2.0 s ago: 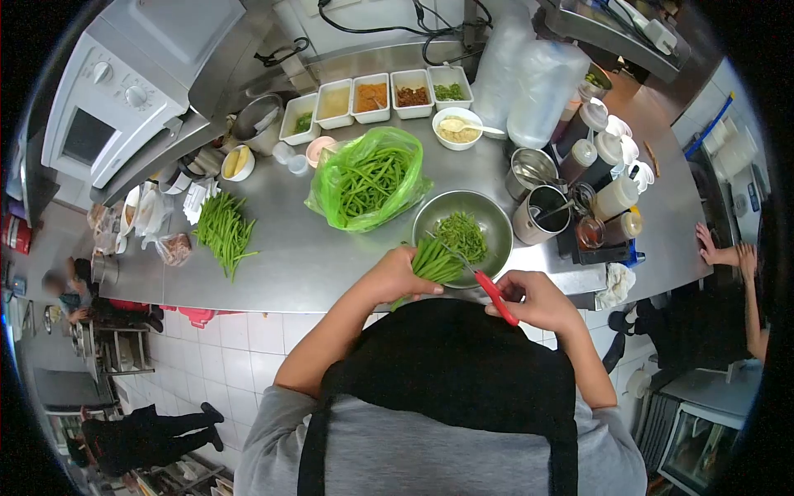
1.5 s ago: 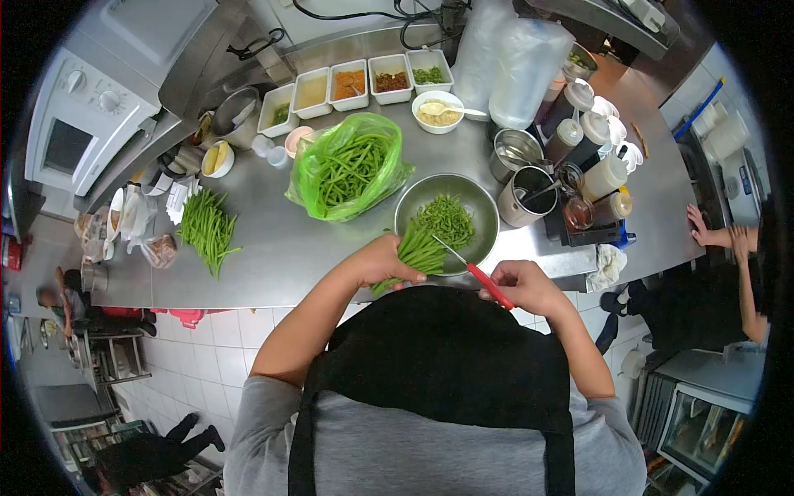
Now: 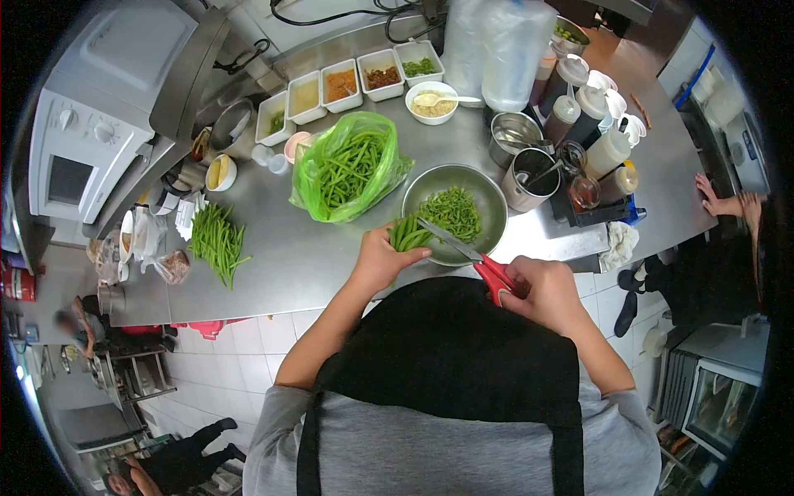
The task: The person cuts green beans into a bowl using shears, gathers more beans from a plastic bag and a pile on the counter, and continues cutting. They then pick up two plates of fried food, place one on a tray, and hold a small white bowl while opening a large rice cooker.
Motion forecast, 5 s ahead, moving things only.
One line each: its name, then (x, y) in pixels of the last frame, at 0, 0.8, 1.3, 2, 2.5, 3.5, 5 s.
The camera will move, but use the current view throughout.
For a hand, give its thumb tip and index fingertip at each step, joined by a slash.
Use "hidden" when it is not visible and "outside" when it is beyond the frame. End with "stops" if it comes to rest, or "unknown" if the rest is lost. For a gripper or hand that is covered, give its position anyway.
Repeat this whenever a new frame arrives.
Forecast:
bunch of green beans: (407, 236) (415, 247) (424, 251) (430, 262) (432, 260) (417, 233) (398, 243)
left hand: (427, 253)/(420, 228) (432, 269)/(427, 250) (435, 275)/(431, 259) (432, 289)/(433, 275) (432, 288)/(433, 275) (423, 256)/(417, 233) (405, 249)/(409, 218)

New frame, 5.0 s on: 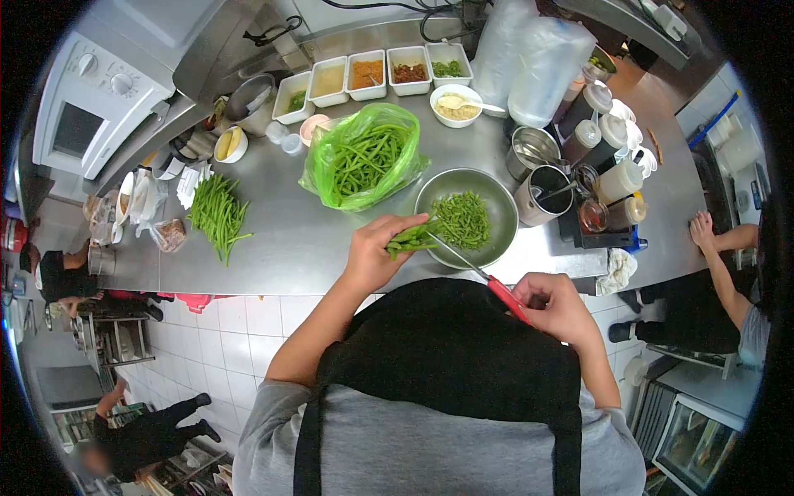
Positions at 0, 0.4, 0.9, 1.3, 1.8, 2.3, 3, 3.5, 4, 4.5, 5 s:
red-handled kitchen shears: (494, 284) (494, 283) (508, 283) (525, 263) (499, 246) (502, 266) (529, 251) (522, 251) (511, 250) stops
bunch of green beans: (411, 239) (415, 242) (452, 255) (367, 221) (184, 228) (204, 202) hidden hidden hidden hidden hidden
green plastic bag of beans: (366, 159) (366, 159) (366, 159) (366, 159) (366, 159) (366, 159) (368, 157) (366, 162) (353, 166) (363, 142) (368, 150)
left hand: (416, 247)/(426, 216) (414, 252)/(428, 219) (430, 264)/(451, 234) (383, 238)/(372, 210) (194, 236)/(181, 230) (217, 200)/(189, 191) (323, 163)/(304, 145) (330, 161)/(319, 154) (306, 140)/(289, 122) (297, 129)/(296, 122) (301, 173)/(308, 162)
right hand: (516, 311)/(517, 305) (512, 312)/(515, 306) (512, 309)/(522, 307) (537, 285)/(544, 284) (511, 266)/(522, 267) (513, 288)/(520, 288) (543, 260)/(546, 243) (369, 143)/(363, 140) (367, 141)/(349, 137) (356, 70)/(353, 72) (394, 92)/(384, 96)

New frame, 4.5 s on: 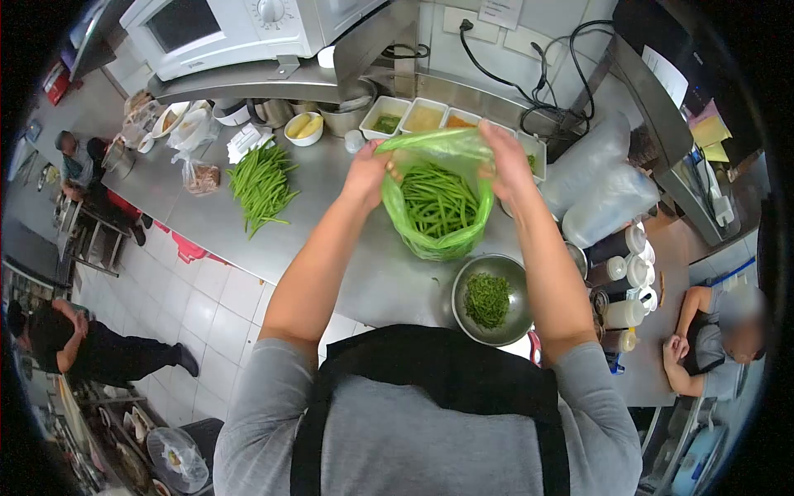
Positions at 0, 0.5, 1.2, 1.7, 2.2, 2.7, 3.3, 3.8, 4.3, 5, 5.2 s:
green plastic bag of beans: (437, 196) (432, 202) (426, 210) (432, 201) (430, 207) (425, 208) (423, 198) (420, 197) (426, 194) stops
left hand: (394, 158)/(394, 150) (373, 196)/(383, 189) (363, 209)/(376, 203) (397, 157)/(400, 147) (371, 193)/(377, 197) (373, 195)/(384, 193) (384, 181)/(402, 152) (368, 192)/(388, 156) (372, 211)/(385, 165) (364, 204)/(375, 162) (366, 202)/(375, 161)
right hand: (475, 138)/(470, 137) (486, 168)/(477, 167) (485, 197)/(479, 197) (478, 174)/(470, 173) (491, 192)/(483, 189) (479, 188)/(473, 190) (450, 179)/(447, 173) (424, 200)/(413, 173) (395, 219)/(394, 192) (407, 189)/(407, 178) (411, 197)/(409, 187)

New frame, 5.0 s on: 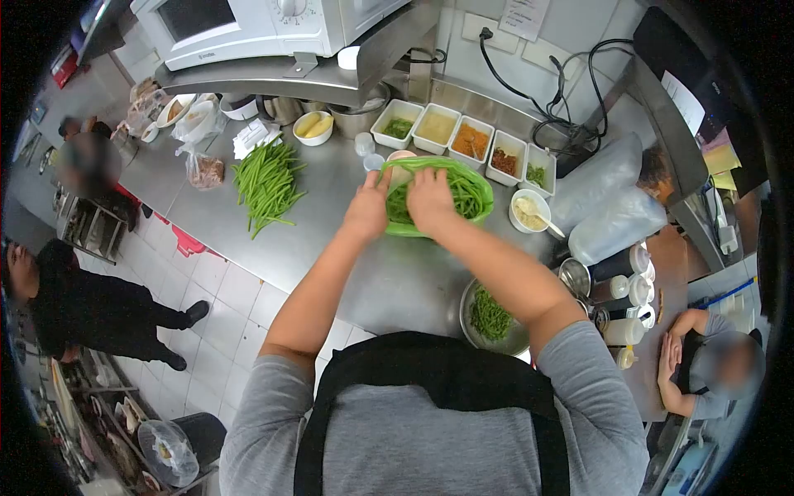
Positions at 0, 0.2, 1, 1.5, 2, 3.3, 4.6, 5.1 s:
bunch of green beans: hidden (428, 192) (444, 171) (467, 161) (455, 171) (456, 175) (452, 146) (490, 201)
left hand: (373, 211)/(386, 169) (375, 209)/(387, 167) (389, 204)/(398, 158) (440, 175)/(433, 136) (441, 137)/(450, 139) (462, 199)/(460, 179) (483, 158)/(475, 134) (505, 231)/(512, 204)
right hand: (417, 198)/(418, 187) (421, 206)/(419, 196) (438, 190)/(444, 164) (446, 168)/(445, 149) (434, 185)/(443, 159) (465, 145)/(481, 107) (491, 163)/(465, 149) (562, 202)/(528, 175)

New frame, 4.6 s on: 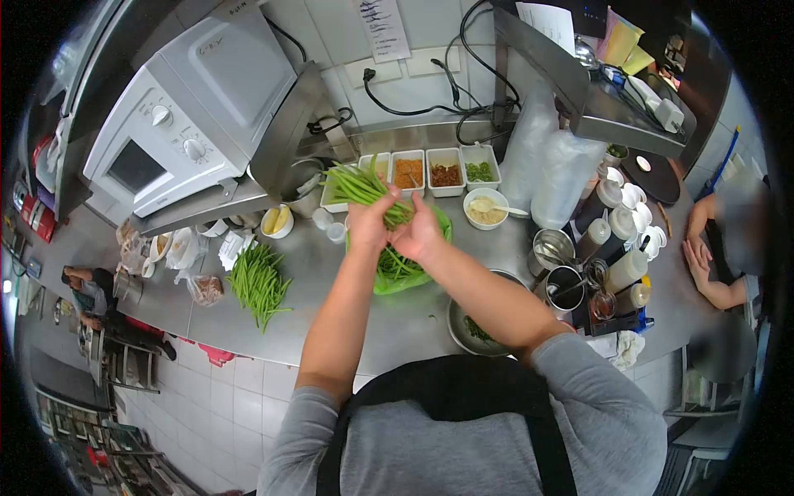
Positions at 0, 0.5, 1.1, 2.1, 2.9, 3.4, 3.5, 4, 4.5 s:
bunch of green beans: (370, 195) (407, 229) (475, 356) (503, 346) (488, 302) (498, 302) (474, 289) (481, 308) (485, 321)
left hand: (395, 192)/(382, 175) (430, 247)/(432, 220) (476, 349)/(504, 351) (524, 360)/(527, 343) (500, 291)/(501, 282) (517, 305)/(511, 288) (500, 288)/(490, 273) (501, 305)/(495, 290) (487, 310)/(488, 301)
right hand: (413, 190)/(387, 190) (473, 193)/(440, 185) (478, 291)/(443, 304) (493, 338)/(495, 287) (536, 292)/(500, 292) (526, 299)/(506, 298) (520, 301)/(504, 303) (519, 324)/(508, 326) (523, 332)/(516, 342)

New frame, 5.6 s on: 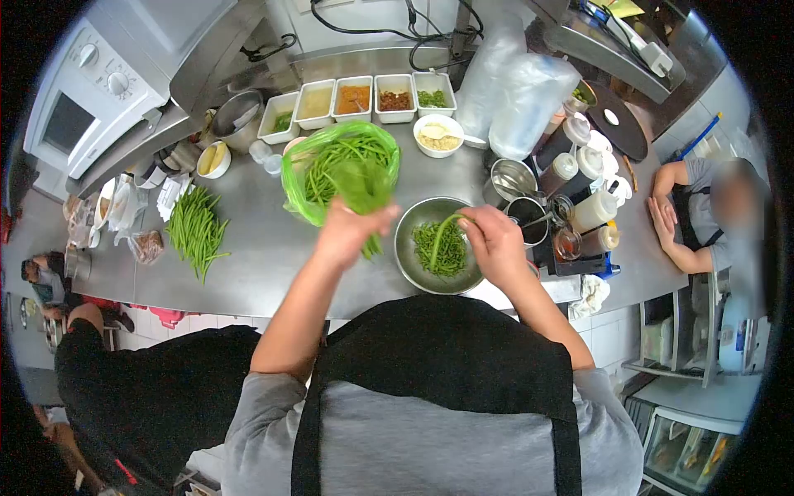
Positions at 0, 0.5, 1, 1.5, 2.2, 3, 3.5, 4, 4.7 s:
bunch of green beans: (363, 198) (403, 232) (406, 235) (358, 248) (201, 194) (421, 213) (463, 244) (454, 227) (439, 209)
left hand: (397, 208)/(389, 202) (426, 247)/(421, 237) (430, 244)/(422, 238) (392, 244)/(388, 238) (221, 194)/(217, 191) (443, 214)/(430, 195) (483, 253)/(479, 220) (479, 238)/(464, 195) (468, 216)/(441, 189)
right hand: (465, 221)/(465, 210) (457, 235)/(457, 229) (473, 209)/(468, 214) (422, 242)/(422, 243) (440, 237)/(440, 212) (461, 209)/(426, 208) (462, 211)/(444, 198) (466, 218)/(444, 209) (458, 213)/(441, 203)

